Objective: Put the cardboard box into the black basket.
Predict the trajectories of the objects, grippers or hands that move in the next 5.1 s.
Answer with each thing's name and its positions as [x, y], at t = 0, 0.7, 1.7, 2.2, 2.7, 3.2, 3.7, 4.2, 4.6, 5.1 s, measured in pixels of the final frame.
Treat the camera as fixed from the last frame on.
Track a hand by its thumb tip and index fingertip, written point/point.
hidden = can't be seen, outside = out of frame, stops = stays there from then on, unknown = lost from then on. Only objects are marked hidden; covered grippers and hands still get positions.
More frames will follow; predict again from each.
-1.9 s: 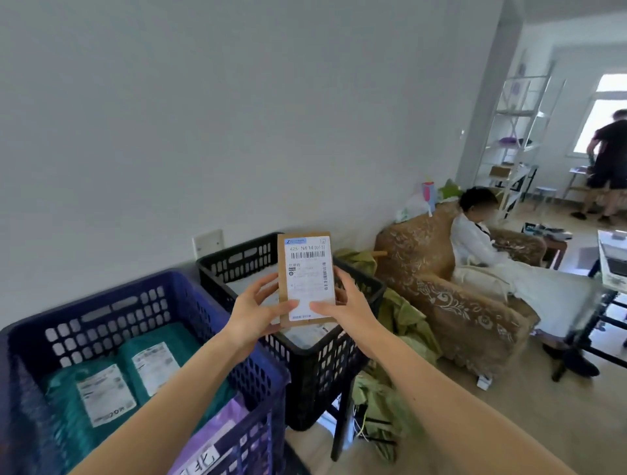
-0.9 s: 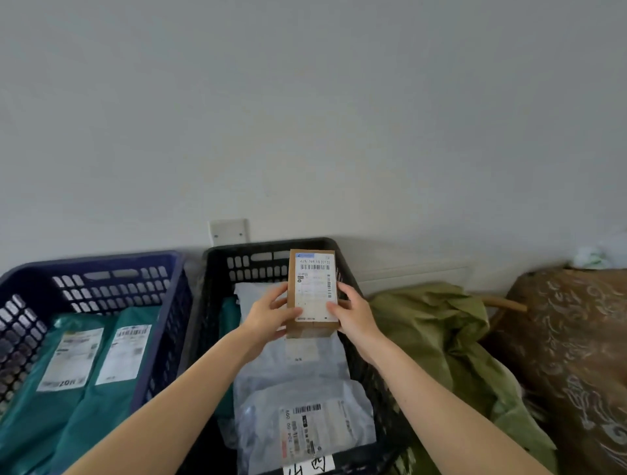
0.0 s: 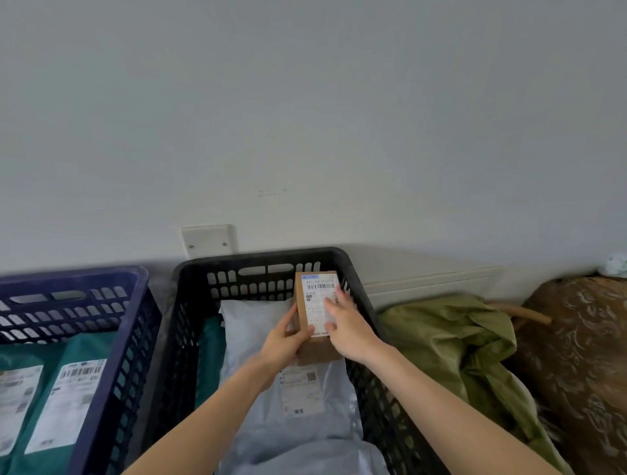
left hand: [315, 327]/[298, 300] [314, 326]/[300, 307] [231, 354]/[227, 324] outside unknown
right hand: [326, 319]/[328, 291] [316, 333]/[321, 295] [286, 341]/[280, 302] outside/[19, 445] outside unknown

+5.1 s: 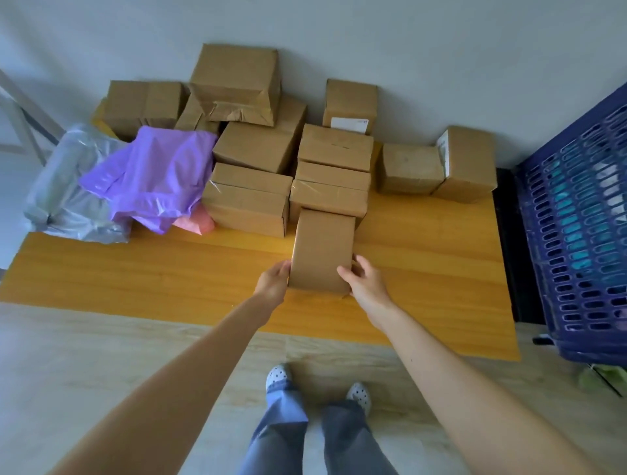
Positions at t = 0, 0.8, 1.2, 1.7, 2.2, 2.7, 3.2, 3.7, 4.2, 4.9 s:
small cardboard box with white label: [322, 251] [342, 263] [353, 209] [342, 133] [302, 114] [442, 202] outside outside outside outside
left hand: [287, 260]/[294, 260] [328, 280]/[312, 280] [371, 245]/[320, 211] [335, 201]/[306, 109] [262, 199]/[218, 76] [417, 323]/[413, 190] outside outside outside outside
right hand: [339, 265]/[355, 254] [370, 282]/[373, 267] [397, 235]/[404, 194] [369, 217]/[400, 120] [320, 215]/[364, 89] [448, 337]/[545, 232] outside outside outside outside

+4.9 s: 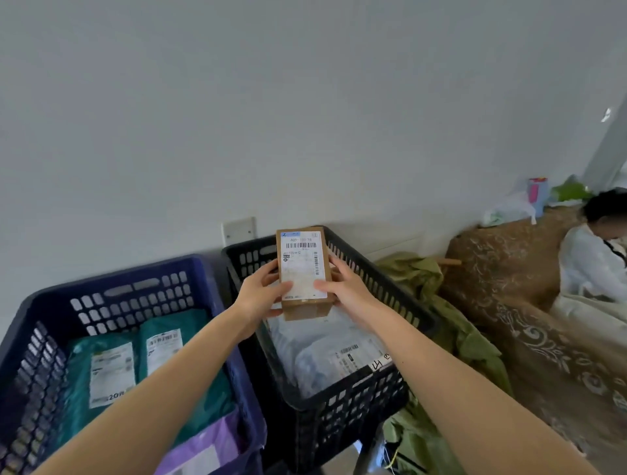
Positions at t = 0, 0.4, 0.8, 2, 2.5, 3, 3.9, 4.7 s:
small cardboard box with white label: [304, 271] [288, 266] [287, 264] [292, 281] [294, 273] [286, 270] stops
left hand: [290, 283]/[280, 258] [287, 271]/[278, 255] [285, 267]/[279, 255] [291, 281]/[276, 278] [284, 276]/[271, 273] [180, 277]/[172, 263] outside outside
right hand: [313, 284]/[321, 255] [300, 269]/[303, 251] [294, 262]/[294, 249] [300, 275]/[296, 258] [293, 262]/[290, 250] [205, 271]/[204, 258] outside outside

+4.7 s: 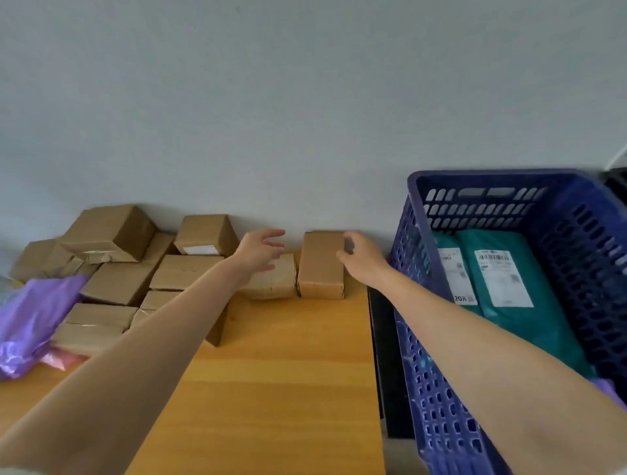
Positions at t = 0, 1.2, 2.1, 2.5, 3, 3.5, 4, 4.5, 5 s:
small cardboard box with white label: [322, 263] [333, 256] [314, 251] [223, 282] [115, 303] [31, 323] [85, 365] outside outside
left hand: [280, 252]/[282, 232] [306, 251]/[316, 248] [294, 266]/[271, 237] [211, 314]/[193, 270] [88, 340]/[86, 286] outside/[13, 294] [54, 404]/[64, 324] outside/[333, 407] outside
right hand: [339, 250]/[345, 230] [332, 266]/[358, 258] [318, 270]/[349, 262] [221, 308]/[255, 276] [140, 344]/[168, 277] [53, 368]/[100, 290] [105, 404]/[159, 331] outside outside

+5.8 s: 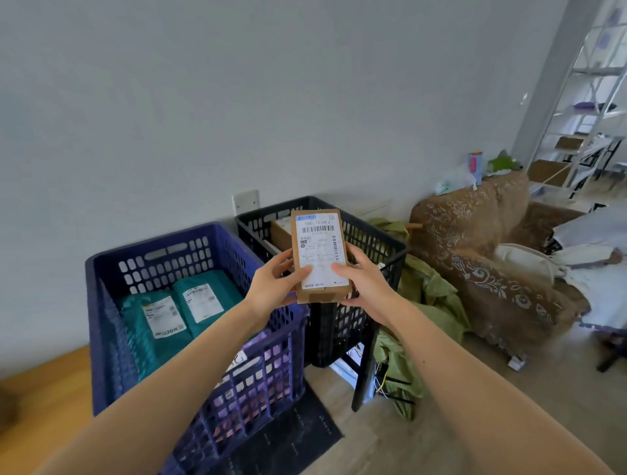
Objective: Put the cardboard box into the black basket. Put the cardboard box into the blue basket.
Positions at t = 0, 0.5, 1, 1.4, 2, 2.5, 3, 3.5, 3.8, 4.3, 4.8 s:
small cardboard box with white label: [320, 255] [295, 201] [286, 208] [279, 217] [276, 232] [276, 234] [272, 244] [276, 238] [280, 239] [280, 239] hidden
left hand: [309, 266]/[296, 248] [287, 210]/[276, 201] [281, 213]/[265, 204] [273, 224]/[263, 219] [269, 240]/[259, 238] [272, 242]/[259, 230] [275, 252]/[256, 239] [272, 239]/[261, 231] [257, 211]/[249, 199] [147, 245]/[142, 220] outside
right hand: [331, 267]/[339, 243] [301, 212]/[306, 197] [292, 216]/[291, 208] [284, 223]/[278, 216] [280, 237]/[275, 226] [282, 240]/[272, 229] [279, 247]/[268, 236] [279, 233]/[272, 224] [261, 216]/[253, 206] [166, 238]/[155, 222] outside

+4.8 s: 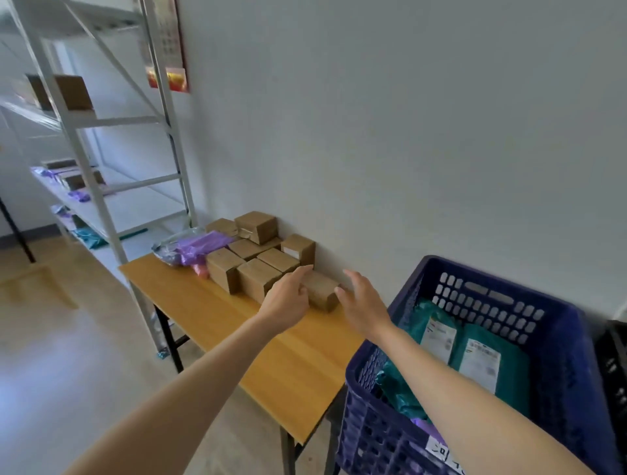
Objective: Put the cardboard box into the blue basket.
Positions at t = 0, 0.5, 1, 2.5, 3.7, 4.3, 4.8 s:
taped cardboard box with white label: [259, 279] [259, 279] [259, 279] [265, 289] [243, 256] [218, 234] [207, 219]
left hand: [301, 287]/[309, 260] [236, 264]/[245, 246] [229, 262]/[240, 251] [239, 271]/[253, 262] [204, 232]/[215, 232] [185, 205]/[197, 218] [183, 205]/[192, 194]
right hand: [337, 284]/[343, 266] [284, 258]/[293, 249] [273, 266]/[283, 262] [254, 287]/[279, 290] [255, 246]/[261, 260] [224, 224]/[226, 233] [195, 216]/[218, 219]

